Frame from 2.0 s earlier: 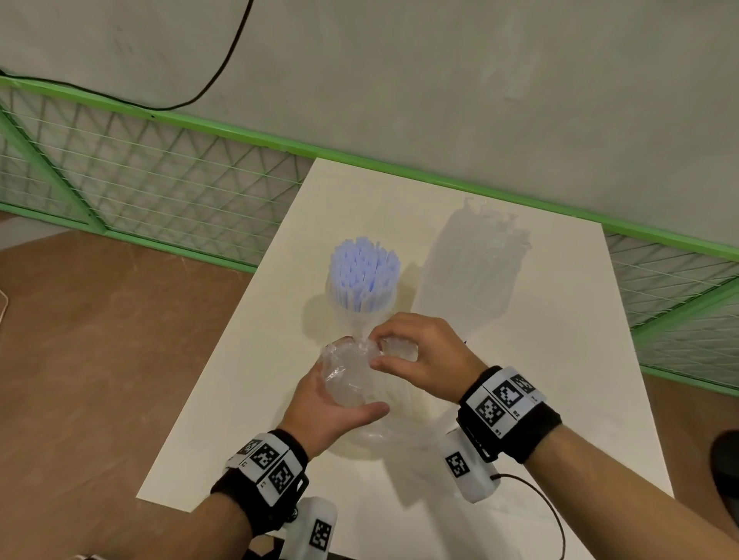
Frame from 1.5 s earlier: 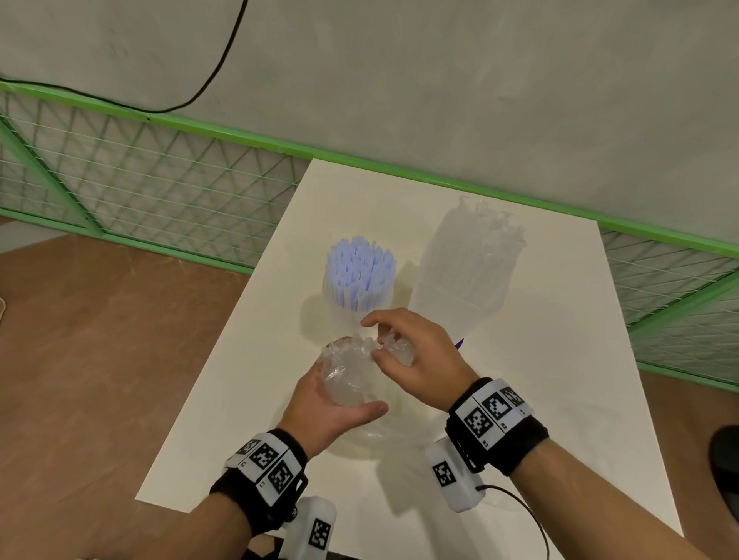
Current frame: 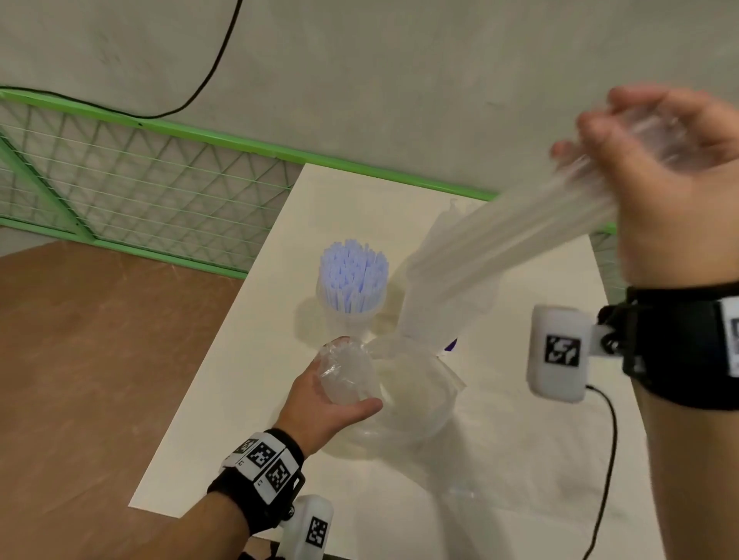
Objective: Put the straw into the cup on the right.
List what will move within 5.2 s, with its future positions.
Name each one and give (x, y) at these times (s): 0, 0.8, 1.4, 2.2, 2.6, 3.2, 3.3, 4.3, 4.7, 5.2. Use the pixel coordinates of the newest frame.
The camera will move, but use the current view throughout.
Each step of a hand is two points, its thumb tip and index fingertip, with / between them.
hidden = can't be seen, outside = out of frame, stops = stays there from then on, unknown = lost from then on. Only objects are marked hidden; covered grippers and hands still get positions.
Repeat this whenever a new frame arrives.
handful of clear wrapped straws: hidden hidden hidden (389, 365) (393, 368) (418, 363) (420, 368) (490, 242) hidden hidden
left hand: (377, 404)/(358, 348) (378, 405)/(357, 346) (377, 407)/(356, 349) (381, 401)/(363, 352) (378, 393)/(364, 357) (364, 382)/(355, 355) (364, 379)/(353, 353) (368, 385)/(355, 353) stops
right hand: (588, 126)/(609, 104) (446, 268)/(437, 235) (430, 247)/(431, 217) (370, 373)/(359, 349) (374, 360)/(370, 351) (395, 357)/(392, 342) (399, 360)/(394, 345) (480, 217)/(483, 201) (456, 270)/(452, 240) (431, 277)/(430, 233)

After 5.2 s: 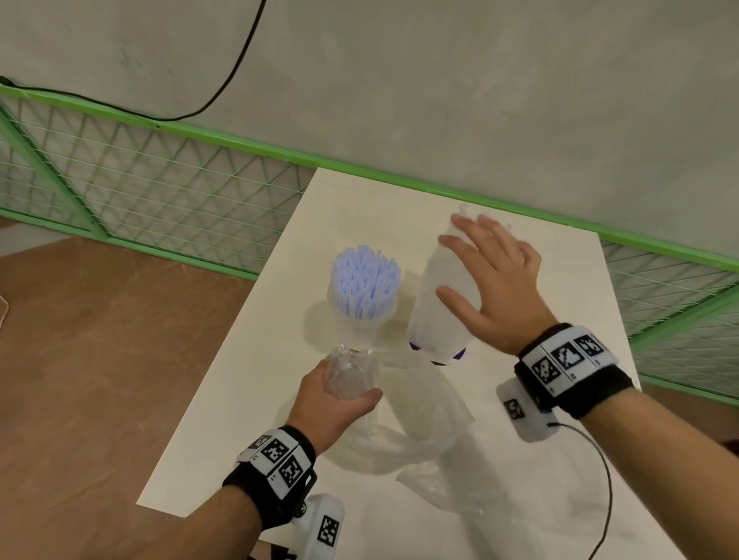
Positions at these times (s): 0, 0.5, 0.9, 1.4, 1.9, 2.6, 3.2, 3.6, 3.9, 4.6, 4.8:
handful of clear wrapped straws: hidden (380, 371) (386, 378) (392, 383) (396, 387) (429, 370) (563, 223) (496, 250) hidden hidden hidden
left hand: (382, 393)/(363, 359) (387, 400)/(367, 361) (390, 405)/(371, 365) (389, 410)/(375, 372) (371, 388)/(371, 377) (367, 395)/(375, 380) stops
right hand: (444, 286)/(443, 242) (361, 387)/(361, 359) (364, 385)/(364, 363) (369, 379)/(370, 366) (368, 378)/(359, 357) (401, 367)/(402, 349) (588, 139)/(605, 118) (482, 233)/(486, 221) (467, 283)/(458, 252) (438, 261)/(437, 251) (446, 260)/(440, 243)

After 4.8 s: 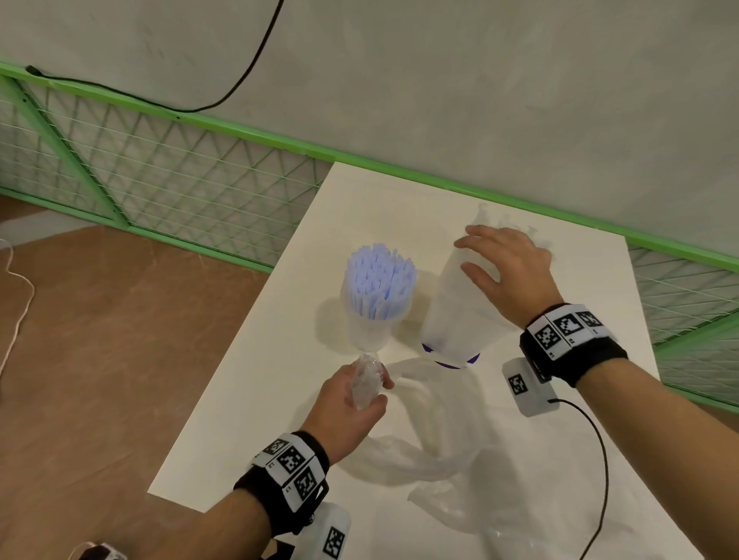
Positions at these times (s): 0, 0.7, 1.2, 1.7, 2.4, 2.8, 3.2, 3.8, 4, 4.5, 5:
bundle of clear wrapped straws: (367, 381) (369, 382) (373, 392) (503, 334) (555, 254) (512, 284) hidden hidden hidden hidden hidden
left hand: (380, 398)/(388, 388) (387, 398)/(390, 388) (395, 400)/(392, 393) (385, 381)/(392, 349) (459, 304)/(461, 295) (475, 302)/(475, 280) (495, 294)/(484, 281) (485, 312)/(477, 296) (489, 263)/(497, 239) (495, 245)/(487, 220) (493, 236)/(494, 207)
right hand: (465, 262)/(459, 244) (479, 263)/(483, 228) (336, 415)/(337, 384) (505, 265)/(524, 270) (561, 167)/(576, 179) (492, 269)/(506, 273) (498, 288)/(489, 265) (516, 300)/(490, 288) (510, 264)/(508, 237) (511, 252)/(531, 229) (506, 244)/(525, 219)

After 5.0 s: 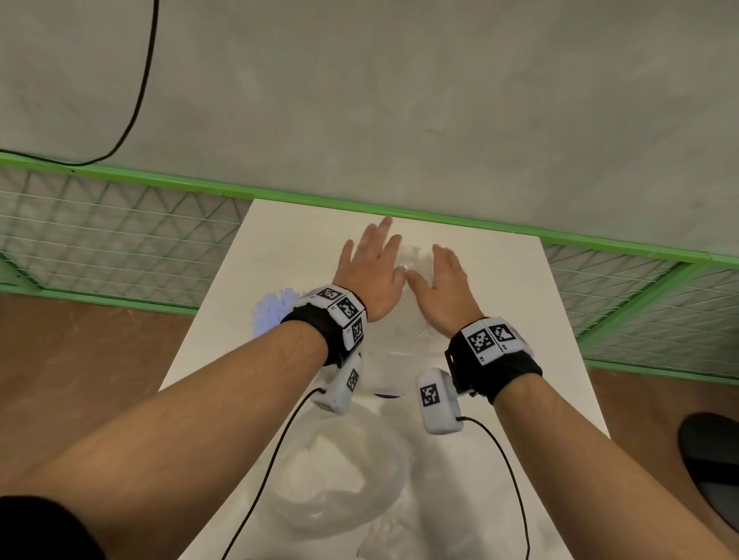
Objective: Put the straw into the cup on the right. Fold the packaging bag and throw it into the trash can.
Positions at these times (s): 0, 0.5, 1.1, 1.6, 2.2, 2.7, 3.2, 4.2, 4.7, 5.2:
translucent plastic packaging bag: (336, 470) (336, 470) (336, 470) (336, 470) (336, 470) (336, 470) (336, 470) (336, 470) (326, 451) (312, 472)
left hand: (398, 265)/(398, 234) (413, 269)/(408, 253) (390, 241)/(394, 238) (380, 258)/(388, 250) (405, 315)/(410, 280) (407, 276)/(410, 248) (394, 296)/(392, 262) (269, 470)/(286, 463) (239, 449)/(273, 427) (321, 419)/(321, 418)
right hand: (413, 270)/(430, 242) (437, 286)/(422, 275) (428, 247)/(421, 248) (413, 259)/(415, 237) (420, 308)/(420, 272) (412, 304)/(429, 267) (409, 283)/(417, 248) (394, 443)/(395, 419) (414, 421)/(406, 419) (362, 402)/(345, 393)

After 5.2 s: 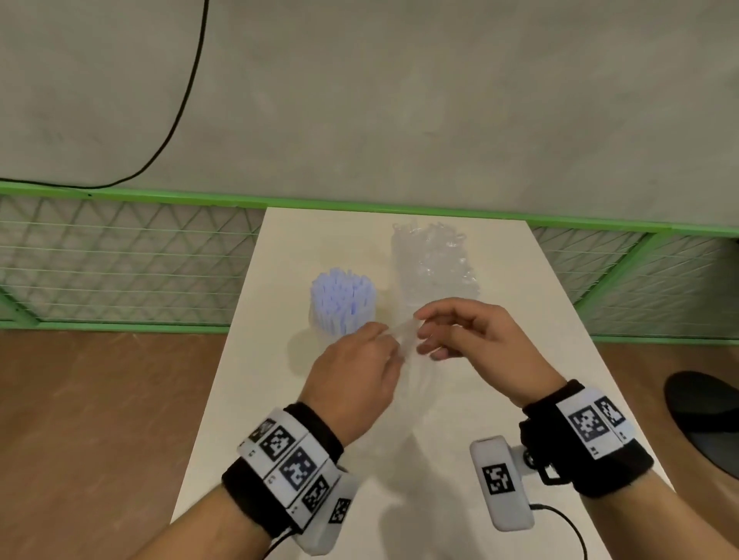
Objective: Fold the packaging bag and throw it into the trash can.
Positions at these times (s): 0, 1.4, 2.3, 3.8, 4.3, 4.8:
translucent plastic packaging bag: (404, 387) (435, 369) (445, 301) (432, 298) (466, 350) (467, 329)
left hand: (403, 348)/(397, 353) (348, 293)/(344, 296) (399, 347)/(378, 269) (387, 359)/(332, 280) (409, 349)/(393, 320) (389, 320)/(402, 317)
right hand: (433, 332)/(421, 324) (509, 320)/(500, 301) (550, 319)/(543, 275) (471, 316)/(466, 290) (520, 303)/(495, 282) (537, 303)/(529, 296)

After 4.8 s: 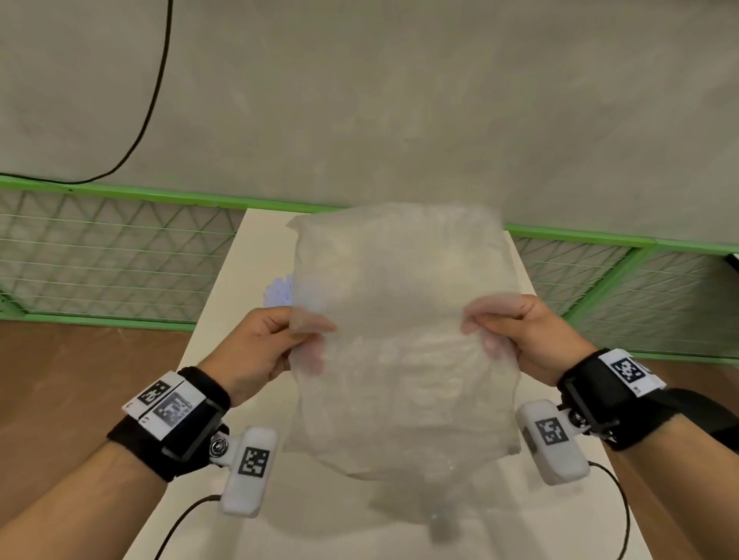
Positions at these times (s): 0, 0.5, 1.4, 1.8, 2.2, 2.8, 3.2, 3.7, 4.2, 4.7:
translucent plastic packaging bag: (404, 343) (413, 337) (408, 284) (412, 364) (423, 377) (404, 343) (406, 370) (406, 346) (403, 351) (412, 358)
left hand: (323, 330)/(332, 329) (337, 331)/(331, 302) (375, 356)/(311, 259) (357, 352)/(372, 339) (330, 329)/(346, 344) (357, 380)/(369, 303) (349, 354)/(407, 292) (391, 357)/(390, 328) (356, 340)/(381, 312) (382, 386)/(389, 335)
right hand: (475, 319)/(468, 312) (499, 301)/(509, 295) (441, 306)/(421, 288) (438, 343)/(422, 330) (489, 331)/(470, 333) (452, 386)/(455, 272) (432, 361)/(416, 333) (424, 356)/(408, 326) (437, 339)/(425, 311) (436, 331)/(425, 302)

